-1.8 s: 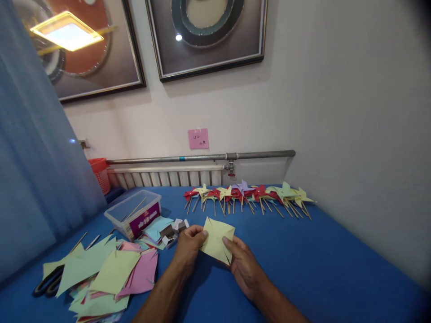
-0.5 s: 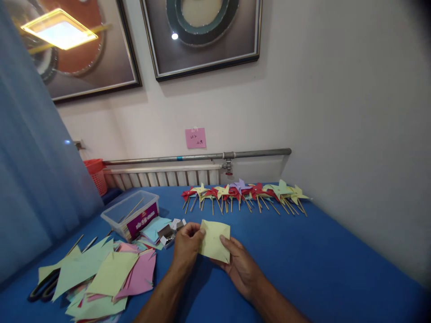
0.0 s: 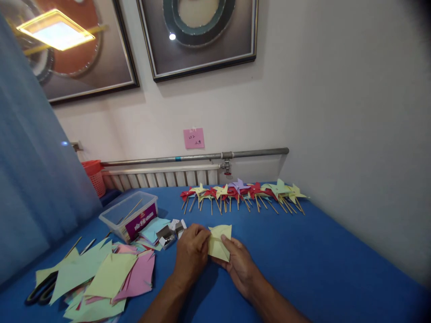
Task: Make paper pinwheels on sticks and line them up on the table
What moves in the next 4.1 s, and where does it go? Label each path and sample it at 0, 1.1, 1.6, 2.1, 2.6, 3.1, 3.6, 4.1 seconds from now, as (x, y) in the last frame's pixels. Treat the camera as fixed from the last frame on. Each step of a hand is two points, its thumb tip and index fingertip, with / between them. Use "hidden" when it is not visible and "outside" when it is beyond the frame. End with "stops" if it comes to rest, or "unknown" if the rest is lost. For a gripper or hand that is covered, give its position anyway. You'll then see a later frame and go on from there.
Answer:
yellow paper pinwheel: (219, 242) (222, 240) (218, 239) (217, 241) (214, 243) (214, 242) (205, 237) (208, 242)
left hand: (203, 235)/(212, 237) (211, 239)/(215, 239) (214, 236)/(211, 241) (214, 238)/(210, 244) (214, 240)/(206, 246) (213, 238)/(205, 245) (204, 232)/(196, 237) (208, 237)/(200, 242)

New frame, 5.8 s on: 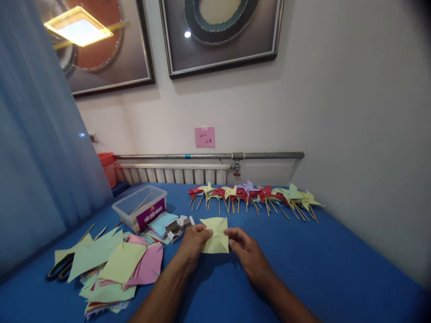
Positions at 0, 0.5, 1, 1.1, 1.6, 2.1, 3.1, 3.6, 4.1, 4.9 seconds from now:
yellow paper pinwheel: (215, 235) (220, 242) (223, 243) (222, 243) (224, 241) (224, 241) (223, 241) (223, 242) (224, 244) (220, 241)
left hand: (217, 229)/(208, 236) (221, 236)/(213, 240) (226, 236)/(215, 242) (226, 236)/(216, 242) (224, 234)/(218, 240) (225, 234)/(218, 239) (224, 236)/(217, 241) (225, 236)/(217, 241) (225, 240)/(219, 244) (223, 237)/(217, 240)
right hand: (225, 236)/(223, 234) (224, 238)/(226, 241) (224, 236)/(227, 236) (224, 236)/(227, 236) (227, 235)/(229, 235) (226, 235)/(228, 235) (225, 237)/(226, 227) (226, 235)/(231, 219) (231, 231)/(233, 233) (226, 238)/(221, 241)

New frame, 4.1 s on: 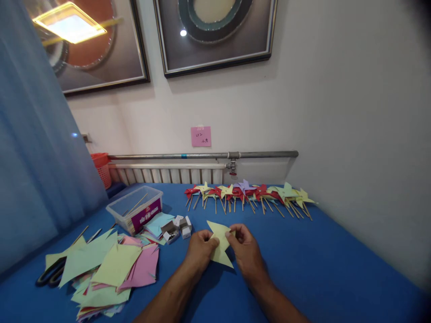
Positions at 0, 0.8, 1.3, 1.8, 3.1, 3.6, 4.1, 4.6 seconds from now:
yellow paper pinwheel: (220, 243) (216, 240) (216, 240) (216, 238) (224, 241) (231, 239) (229, 240) (225, 239)
left hand: (221, 239)/(215, 243) (219, 236)/(213, 239) (221, 233)/(216, 238) (218, 234)/(213, 236) (217, 235)/(215, 236) (214, 248)/(227, 244) (223, 245)/(225, 242) (218, 239)/(219, 243)
right hand: (226, 230)/(229, 232) (222, 237)/(217, 240) (222, 238)/(216, 238) (223, 231)/(224, 225) (223, 233)/(222, 235) (226, 233)/(226, 234) (223, 233)/(222, 237) (218, 235)/(217, 234)

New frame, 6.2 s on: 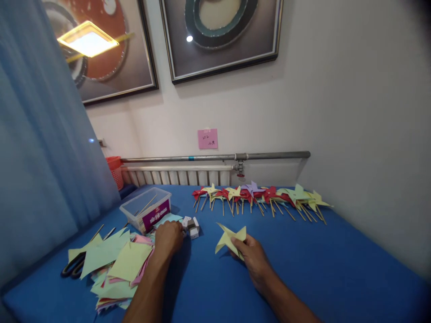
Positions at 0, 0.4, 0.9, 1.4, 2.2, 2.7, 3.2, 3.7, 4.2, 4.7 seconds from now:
left hand: (179, 229)/(181, 232) (177, 231)/(179, 234) (176, 231)/(177, 235) (179, 227)/(180, 230) (228, 240)/(225, 243) (228, 239)/(228, 245) (226, 239)/(225, 246) stops

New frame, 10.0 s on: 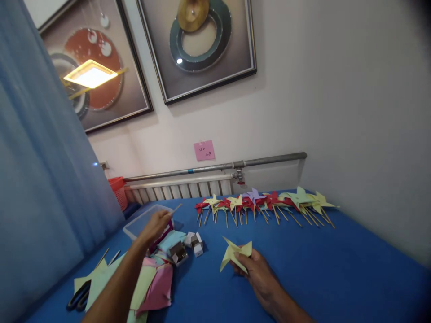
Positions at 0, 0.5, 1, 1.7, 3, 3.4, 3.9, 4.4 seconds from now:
yellow paper pinwheel: (235, 254) (241, 247) (240, 246) (243, 244) (238, 248) stops
thin wooden stick: (172, 212) (222, 256) (226, 255) (222, 243) (213, 244) (216, 247) (222, 252) (226, 254)
left hand: (173, 214)/(171, 220) (229, 254)/(228, 259) (231, 255)/(230, 261) (224, 246)/(222, 249) (220, 243)/(216, 244) (220, 245)/(218, 247) (219, 256)/(222, 259) (227, 255)/(227, 262)
right hand: (232, 251)/(235, 249) (237, 245)/(243, 244) (236, 248)/(245, 247) (238, 245)/(249, 245) (235, 248)/(240, 246) (237, 245)/(242, 244) (236, 248)/(241, 245) (236, 247)/(239, 241)

